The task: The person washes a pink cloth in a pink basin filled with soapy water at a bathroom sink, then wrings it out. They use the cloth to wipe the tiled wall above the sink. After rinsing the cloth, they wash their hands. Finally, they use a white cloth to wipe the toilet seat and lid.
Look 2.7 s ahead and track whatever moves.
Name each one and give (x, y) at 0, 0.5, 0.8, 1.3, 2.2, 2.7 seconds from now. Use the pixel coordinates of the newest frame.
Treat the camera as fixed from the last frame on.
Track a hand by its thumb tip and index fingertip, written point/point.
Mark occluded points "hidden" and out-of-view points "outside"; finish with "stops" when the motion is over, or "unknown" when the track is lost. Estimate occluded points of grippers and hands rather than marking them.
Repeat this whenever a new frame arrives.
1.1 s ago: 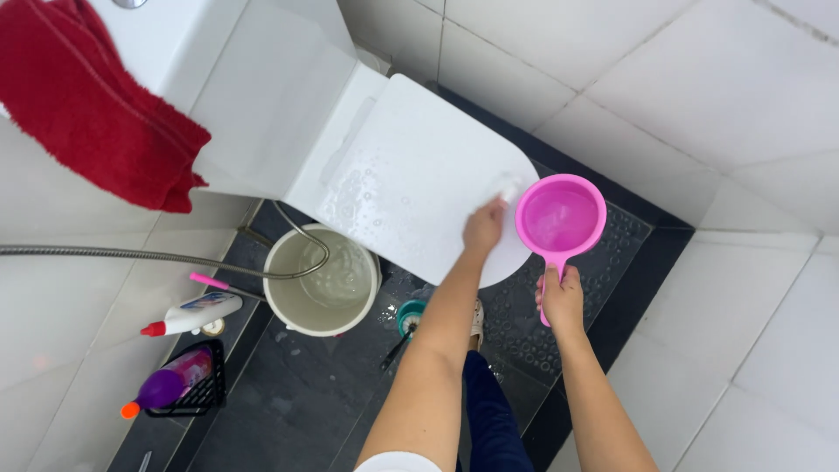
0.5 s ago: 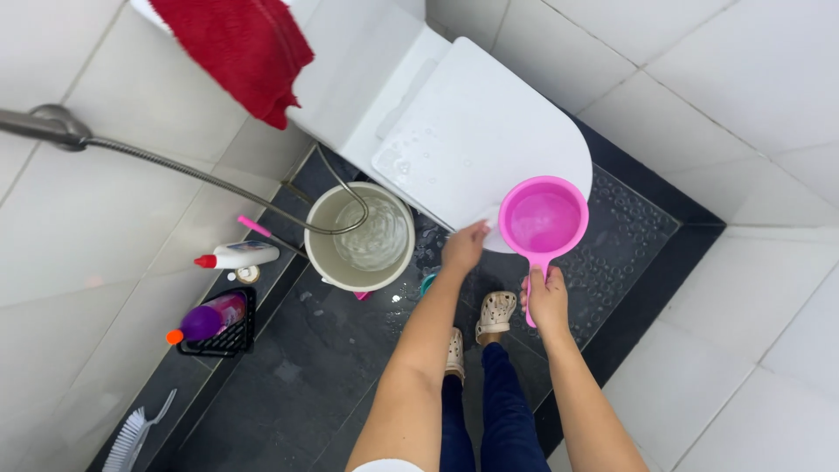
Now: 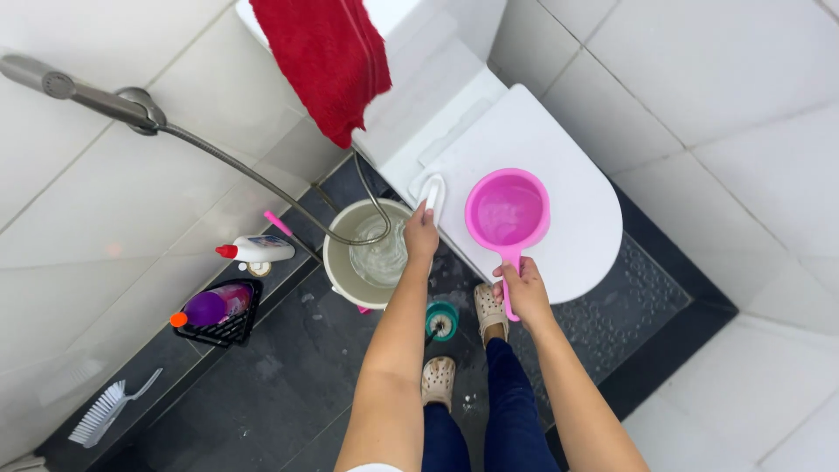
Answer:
pink plastic water dipper: (507, 215) (460, 138) (461, 122) (482, 122) (479, 159) (473, 204)
small white scrubber: (431, 195) (396, 147) (419, 146) (430, 124) (404, 160) (382, 199)
left hand: (428, 208)/(423, 199) (388, 151)/(388, 144) (405, 149)/(405, 141) (420, 130)/(418, 122) (394, 163)/(394, 156) (384, 211)/(383, 202)
right hand: (506, 259)/(505, 262) (457, 180)/(462, 183) (453, 165)/(461, 166) (480, 163)/(478, 168) (477, 196)/(469, 204) (470, 244)/(467, 250)

